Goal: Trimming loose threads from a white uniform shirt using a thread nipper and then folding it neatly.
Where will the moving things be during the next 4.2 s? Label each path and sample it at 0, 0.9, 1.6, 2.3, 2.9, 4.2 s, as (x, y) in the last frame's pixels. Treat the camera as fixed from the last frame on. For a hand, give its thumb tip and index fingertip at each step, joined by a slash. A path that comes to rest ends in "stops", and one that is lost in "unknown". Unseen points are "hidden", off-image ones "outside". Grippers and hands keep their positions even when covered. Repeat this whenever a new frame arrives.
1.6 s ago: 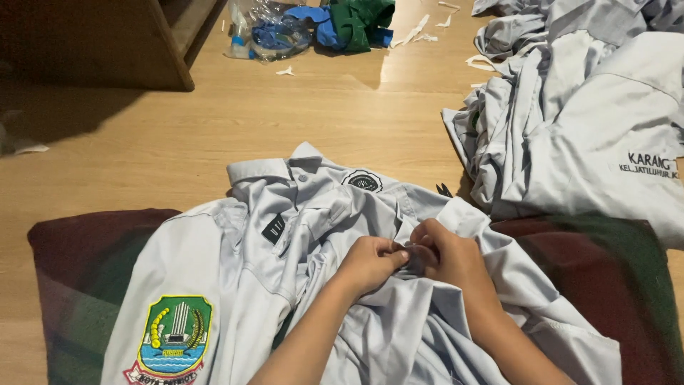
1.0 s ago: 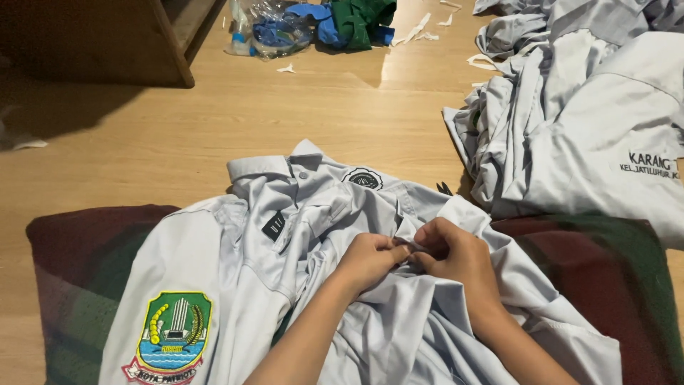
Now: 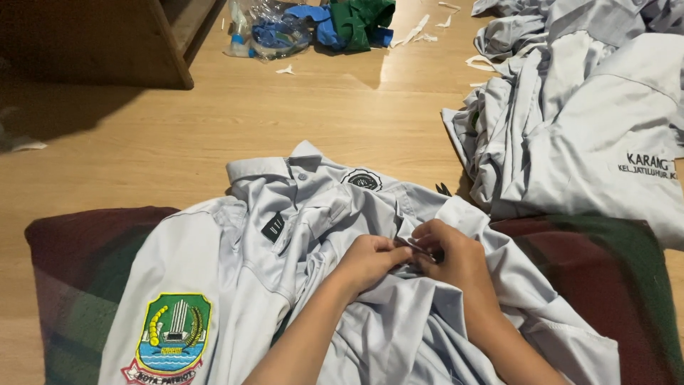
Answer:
left hand: (405, 256)/(406, 261) (410, 255)/(409, 254) (408, 259)/(409, 263) (418, 254)/(408, 263) (405, 227)/(408, 251) (409, 253)/(405, 269)
right hand: (418, 265)/(418, 243) (414, 253)/(408, 241) (424, 262)/(418, 247) (415, 260)/(414, 249) (405, 261)/(408, 249) (426, 263)/(428, 255)

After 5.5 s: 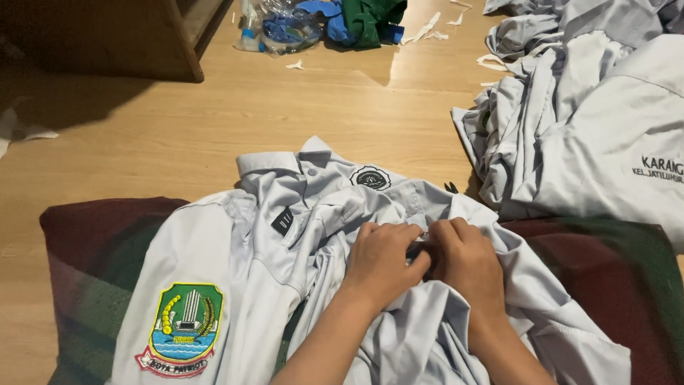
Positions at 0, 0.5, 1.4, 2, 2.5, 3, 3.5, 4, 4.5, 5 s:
white uniform shirt with UTI name tag: (348, 269) (349, 269) (348, 272) (345, 271) (335, 269) (332, 262) (323, 232) (337, 217) (341, 208) (326, 220)
left hand: (422, 255)/(413, 250) (415, 253)/(421, 238) (375, 223)/(353, 166) (360, 215)/(336, 172) (497, 327)/(486, 324) (294, 156)/(255, 142) (272, 157)/(272, 132) (336, 214)/(298, 224) (268, 176)/(247, 163) (283, 171)/(281, 185)
right hand: (437, 258)/(433, 236) (444, 251)/(437, 237) (507, 240)/(502, 225) (570, 210)/(587, 197) (522, 351)/(515, 349) (414, 162)/(411, 154) (397, 172)/(404, 168) (385, 201)/(397, 163) (433, 252)/(399, 271) (421, 164)/(434, 194)

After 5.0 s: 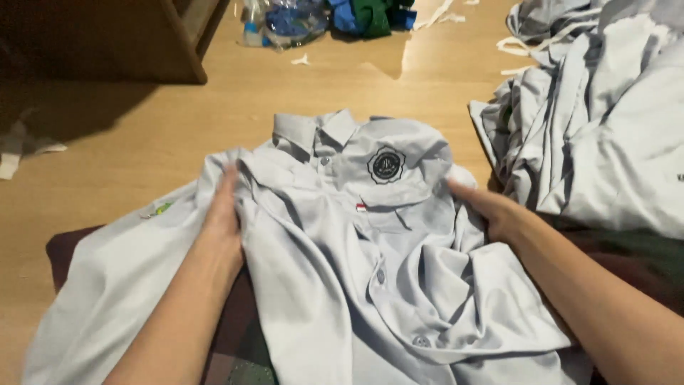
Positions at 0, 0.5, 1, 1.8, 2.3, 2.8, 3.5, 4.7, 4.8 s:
white uniform shirt with UTI name tag: (337, 241) (360, 185) (336, 204) (342, 217) (343, 202) (344, 86) (324, 179) (314, 167) (313, 168)
left hand: (287, 190)/(287, 201) (223, 92)/(212, 93) (182, 161)/(154, 151) (189, 191)/(184, 202) (253, 196)/(254, 234) (173, 163)/(185, 144) (110, 185)/(92, 200) (257, 175)/(234, 177) (250, 177)/(227, 179)
right hand: (442, 174)/(458, 207) (572, 99)/(542, 89) (525, 157)/(505, 151) (444, 255)/(471, 272) (424, 185)/(429, 220) (507, 129)/(499, 140) (519, 142)/(520, 176) (442, 83)/(434, 105) (431, 98)/(448, 116)

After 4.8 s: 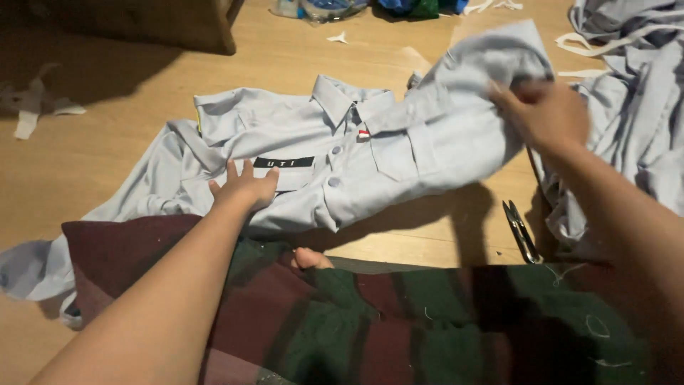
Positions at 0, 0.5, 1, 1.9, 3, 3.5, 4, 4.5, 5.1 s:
white uniform shirt with UTI name tag: (342, 160) (346, 163) (351, 156) (352, 157) (348, 169) (351, 173) (342, 161) (352, 156) (356, 152)
left hand: (273, 165)/(247, 164) (230, 145)/(183, 149) (173, 129)/(172, 133) (198, 152)/(194, 137) (340, 236)/(331, 234) (335, 232)/(339, 237) (338, 197)/(329, 218) (360, 218)/(355, 153) (371, 199)/(358, 164)
right hand: (486, 90)/(502, 112) (469, 166)/(484, 176) (485, 165)/(497, 162) (481, 190)/(498, 185) (350, 245)/(351, 229) (358, 248)/(346, 237) (357, 210)/(357, 232) (368, 100)/(367, 93) (367, 88)/(369, 64)

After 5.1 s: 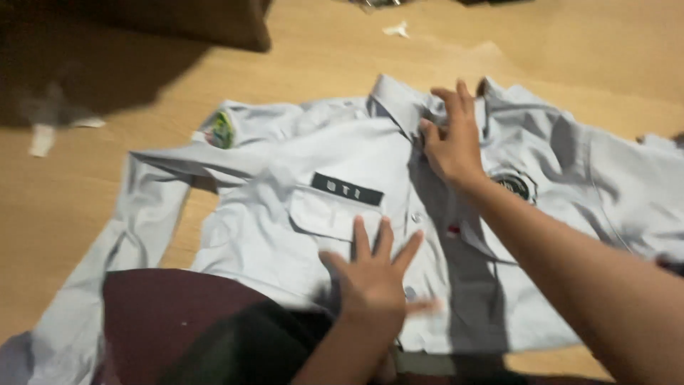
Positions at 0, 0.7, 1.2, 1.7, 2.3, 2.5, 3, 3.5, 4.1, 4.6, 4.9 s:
white uniform shirt with UTI name tag: (411, 219) (410, 219) (419, 214) (407, 211) (423, 217) (467, 219) (419, 256) (399, 228) (403, 225) (404, 229) (403, 234)
left hand: (438, 300)/(415, 236) (302, 134)/(284, 122) (389, 133)/(379, 85) (384, 148)/(347, 111) (158, 252)/(88, 259) (149, 216)/(128, 218) (358, 295)/(421, 245) (276, 240)/(260, 209) (271, 249)/(288, 205) (282, 257)/(292, 218) (300, 282)/(328, 240)
right hand: (428, 125)/(433, 94) (366, 216)/(366, 176) (373, 214)/(374, 179) (488, 151)/(499, 124) (400, 221)/(392, 196) (372, 239)/(367, 215) (499, 188)/(442, 201) (636, 226)/(545, 219) (650, 282)/(671, 252) outside/(629, 285) (620, 297)/(619, 289)

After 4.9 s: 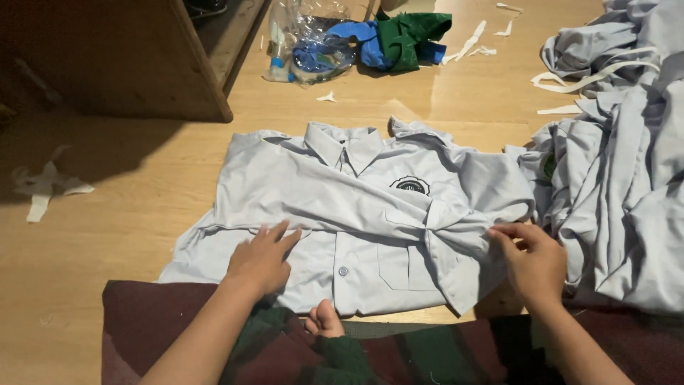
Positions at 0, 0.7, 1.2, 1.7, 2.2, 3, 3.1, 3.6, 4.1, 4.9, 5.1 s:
black thread nipper: (561, 304) (561, 304) (561, 304) (561, 304) (520, 250) (472, 235) (465, 233) (456, 231) hidden hidden hidden
left hand: (276, 264)/(296, 232) (276, 268)/(301, 233) (276, 264)/(300, 229) (282, 261)/(298, 231) (306, 237)/(306, 227) (440, 220)/(431, 216) (445, 214)/(437, 218) (445, 199)/(444, 209) (448, 181)/(447, 186) (439, 291)/(460, 259) (436, 303)/(447, 289)
right hand: (495, 237)/(495, 233) (542, 246)/(538, 246) (519, 231)/(570, 201) (460, 220)/(461, 223) (534, 254)/(536, 242) (494, 227)/(490, 224) (470, 235)/(468, 231) (457, 237)/(459, 222) (481, 234)/(484, 221) (506, 246)/(520, 237) (514, 242)/(518, 261)

